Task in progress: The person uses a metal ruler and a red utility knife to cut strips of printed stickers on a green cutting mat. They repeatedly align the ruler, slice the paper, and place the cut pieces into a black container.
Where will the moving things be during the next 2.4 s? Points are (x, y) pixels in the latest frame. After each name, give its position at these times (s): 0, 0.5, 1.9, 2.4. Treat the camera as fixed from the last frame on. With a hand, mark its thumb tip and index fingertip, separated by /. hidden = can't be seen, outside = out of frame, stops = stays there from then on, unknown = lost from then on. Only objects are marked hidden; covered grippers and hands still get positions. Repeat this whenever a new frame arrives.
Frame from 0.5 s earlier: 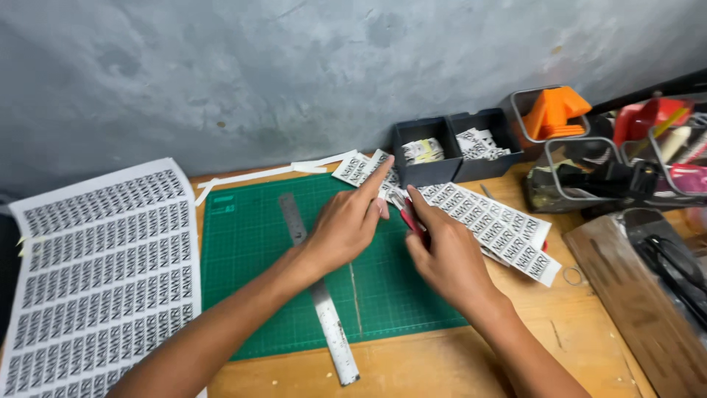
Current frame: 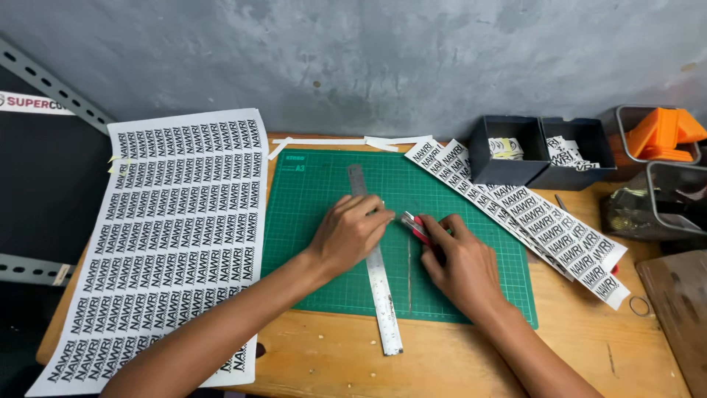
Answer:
red utility knife: (416, 229) (412, 184) (438, 235) (424, 236)
printed sticker strip: hidden hidden (446, 225) (430, 224)
left hand: (386, 218)/(391, 220) (364, 190)/(380, 157) (401, 253)/(399, 207) (391, 259)/(381, 219)
right hand: (426, 253)/(422, 219) (420, 207)/(420, 177) (441, 256)/(444, 223) (427, 256)/(426, 224)

